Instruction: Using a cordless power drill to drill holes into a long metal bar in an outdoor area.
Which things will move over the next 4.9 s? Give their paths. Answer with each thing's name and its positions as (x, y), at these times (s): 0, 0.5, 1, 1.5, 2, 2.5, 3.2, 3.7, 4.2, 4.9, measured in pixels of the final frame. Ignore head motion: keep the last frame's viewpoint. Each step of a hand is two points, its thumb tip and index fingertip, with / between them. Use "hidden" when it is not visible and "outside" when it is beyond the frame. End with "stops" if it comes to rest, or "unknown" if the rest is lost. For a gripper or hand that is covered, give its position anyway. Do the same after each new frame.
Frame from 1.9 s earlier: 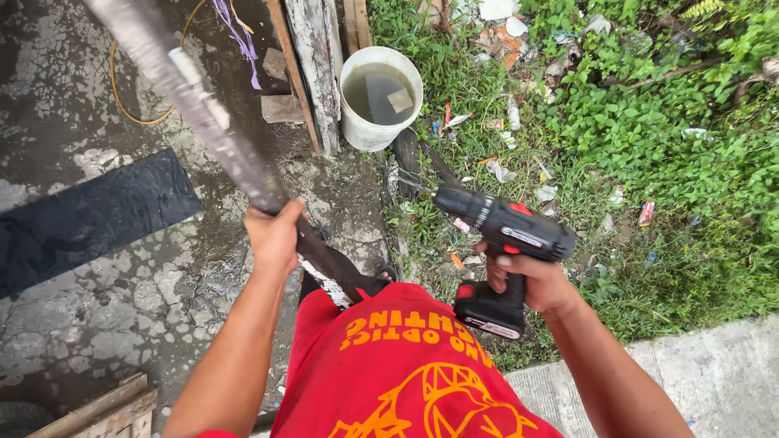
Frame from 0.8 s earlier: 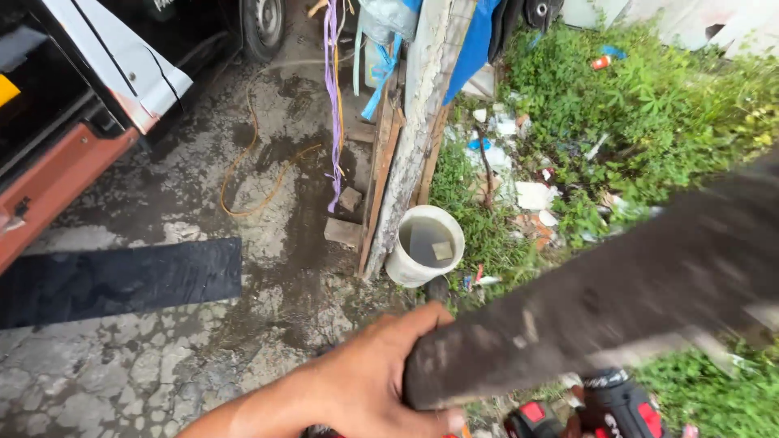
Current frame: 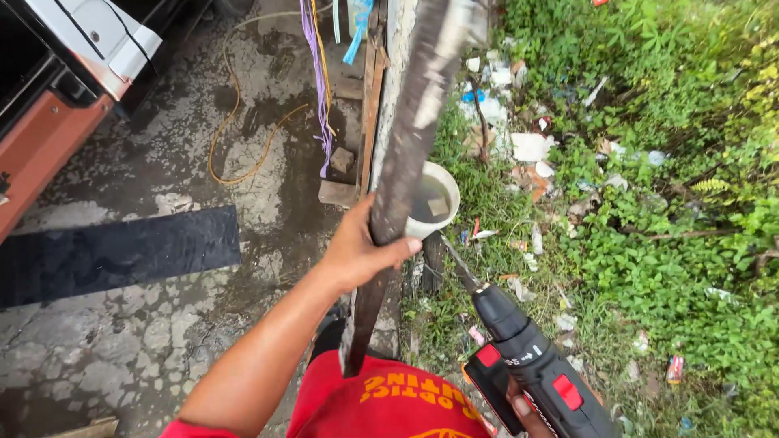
long rusty metal bar: (397, 189) (361, 209) (352, 217) (348, 218) (349, 223) (352, 223) (352, 226) (360, 232) (359, 238) (364, 246)
black and red cordless drill: hidden (492, 361) (485, 356) (485, 344) (466, 343) (455, 339) (475, 340) (498, 341) (500, 349) (503, 364)
left hand: (418, 248)/(411, 208) (375, 257)/(364, 222) (372, 264)/(364, 234) (369, 274)/(361, 257) (369, 270)/(363, 254) (371, 268)/(364, 256) (373, 272)/(362, 259) (379, 278)/(365, 259) (376, 284)/(361, 264) (375, 295)/(363, 279)

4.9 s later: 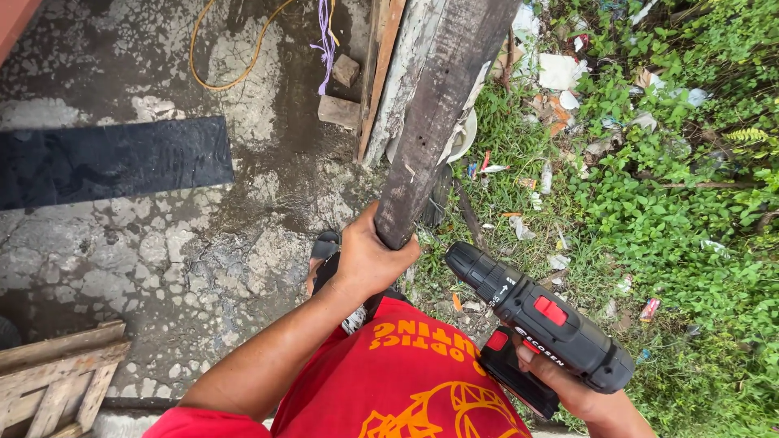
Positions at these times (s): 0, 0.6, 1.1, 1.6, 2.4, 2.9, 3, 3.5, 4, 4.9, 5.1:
long rusty metal bar: (410, 183) (407, 187) (405, 191) (362, 187) (363, 159) (369, 137) (367, 143) (369, 141) (372, 141) (387, 136) (396, 119)
black and red cordless drill: (537, 326) (521, 310) (513, 307) (547, 342) (577, 311) (565, 302) (565, 302) (557, 310) (538, 313) (496, 317) (506, 317)
left hand: (414, 236)/(403, 217) (412, 240)/(400, 221) (410, 244)/(396, 226) (385, 240)/(373, 225) (385, 219)/(377, 202) (388, 195)/(379, 185) (385, 190)/(381, 181) (383, 184)/(382, 179) (381, 182)/(382, 168) (368, 159)/(399, 163) (375, 114)/(413, 122)
right hand: (522, 353)/(519, 328) (507, 338)/(500, 315) (502, 335)/(498, 313) (527, 370)/(524, 341) (548, 333)/(549, 303) (537, 324)/(545, 281) (538, 325)/(547, 282) (532, 328)/(540, 290) (517, 335)/(521, 309) (482, 345)/(487, 325) (491, 346)/(506, 318)

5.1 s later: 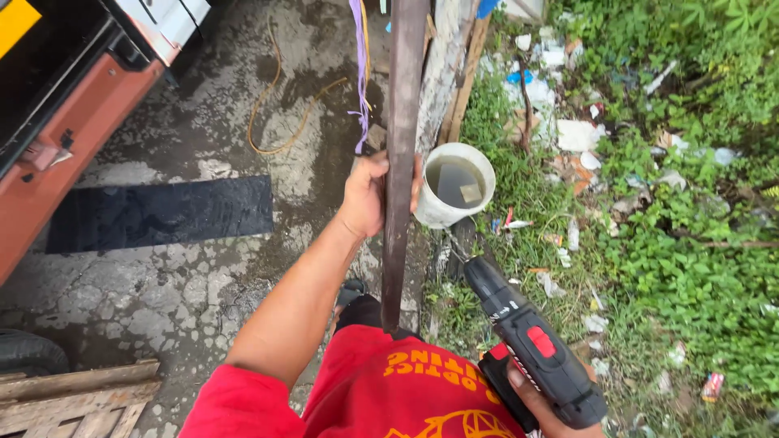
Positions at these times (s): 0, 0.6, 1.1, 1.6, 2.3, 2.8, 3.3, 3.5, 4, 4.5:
long rusty metal bar: (400, 164) (411, 117) (416, 119) (425, 134) (419, 167) (387, 189) (446, 317) (461, 325) (484, 302) (483, 298)
black and red cordless drill: (528, 347) (542, 342) (530, 342) (540, 331) (491, 294) (546, 370) outside outside outside (548, 424)
left hand: (381, 162)/(417, 165) (389, 117)/(428, 131) (393, 143)/(423, 157) (439, 168)/(419, 146) (440, 198)/(422, 180) (386, 212)/(372, 179) (430, 334)/(437, 303) (443, 337)/(450, 313) (462, 315)/(469, 295) (467, 311)/(468, 296)
right hand: (515, 377)/(528, 347) (519, 365)/(518, 327) (514, 360)/(516, 319) (514, 352)/(517, 325) (471, 326)/(477, 313) (520, 389)/(531, 368) outside outside outside (531, 432)/(532, 427)

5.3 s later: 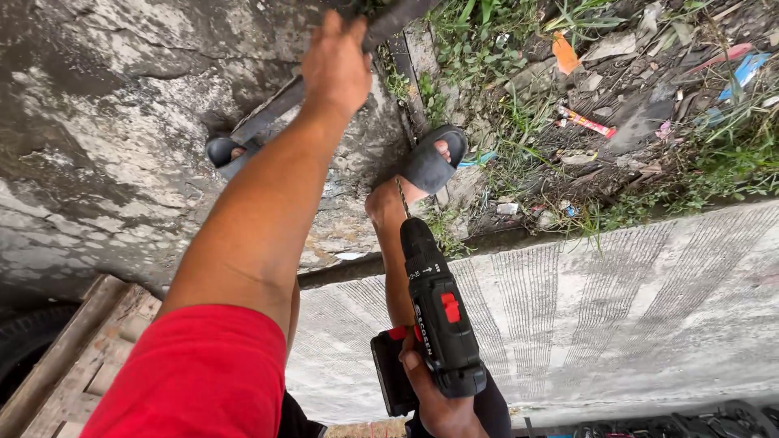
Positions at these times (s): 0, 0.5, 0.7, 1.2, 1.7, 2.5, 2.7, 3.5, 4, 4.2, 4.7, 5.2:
long rusty metal bar: (389, 22) (414, 46) (413, 52) (432, 44) (427, 50) (407, 49) (421, 45) (385, 54) stops
black and red cordless drill: (435, 316) (426, 310) (424, 308) (423, 302) (428, 301) (444, 290) (443, 286) (386, 155) (385, 154) (388, 151) (387, 152) (377, 149)
left hand: (359, 59)/(361, 23) (353, 73)/(358, 42) (327, 92)/(330, 55) (363, 72)/(372, 42) (317, 95)/(320, 70) (304, 88)/(303, 76) (304, 91)/(302, 80) (364, 192)/(369, 136) (365, 176)/(367, 130) (369, 173)/(372, 133) (370, 171)/(373, 130) (363, 174)/(365, 130)
right hand: (408, 356)/(412, 334) (400, 351)/(407, 329) (397, 350)/(409, 327) (398, 345)/(402, 325) (403, 344)/(416, 317) (419, 339)/(423, 324) (417, 333)/(423, 319) (379, 201)/(396, 191) (372, 196)/(394, 183) (373, 194)/(392, 181) (373, 194)/(397, 181) (363, 191)/(389, 169)

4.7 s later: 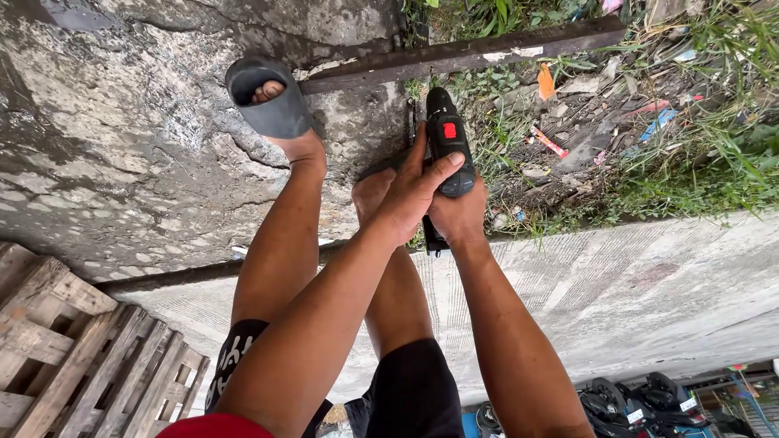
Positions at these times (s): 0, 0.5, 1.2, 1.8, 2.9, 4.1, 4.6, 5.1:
black and red cordless drill: (448, 144) (442, 140) (440, 141) (441, 130) (442, 155) (429, 214) (406, 208) (408, 172)
left hand: (458, 157)/(431, 123) (449, 159)/(426, 122) (445, 154)/(424, 120) (459, 144)/(422, 110) (469, 169)/(430, 130) (410, 126)/(434, 142) (395, 168)/(406, 157) (395, 124)/(438, 100)
right hand: (424, 180)/(440, 171) (420, 177)/(440, 160) (418, 175)/(439, 160) (417, 167)/(434, 158) (418, 191)/(432, 182) (400, 237)/(404, 229) (380, 224)/(397, 193) (394, 216)/(435, 157)

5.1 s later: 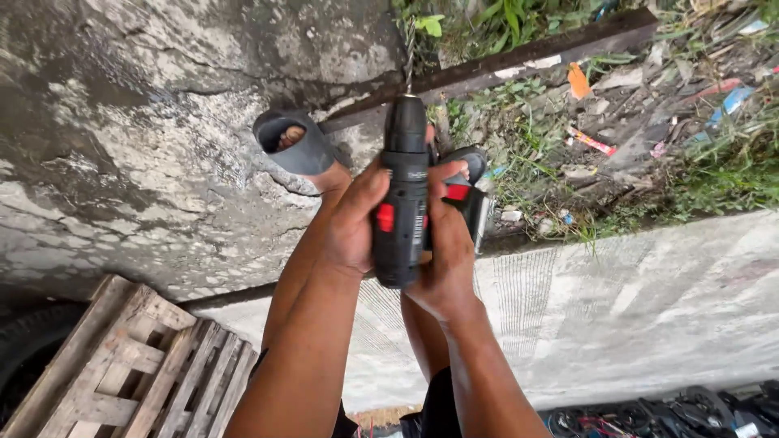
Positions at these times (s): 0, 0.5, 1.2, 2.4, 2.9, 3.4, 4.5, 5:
black and red cordless drill: (408, 207) (397, 194) (391, 198) (399, 213) (384, 216) (368, 217) (349, 225) (398, 177)
left hand: (381, 170)/(433, 136) (357, 150)/(417, 121) (337, 159)/(417, 121) (380, 149)/(423, 160) (358, 152)/(415, 154) (302, 160)/(371, 157) (254, 148)/(343, 144) (405, 170)/(402, 117)
right hand: (403, 246)/(436, 189) (399, 247)/(441, 173) (422, 240)/(435, 171) (398, 237)/(422, 196) (393, 244)/(418, 189) (396, 252)/(400, 214) (495, 208)/(469, 155) (528, 208)/(551, 156)

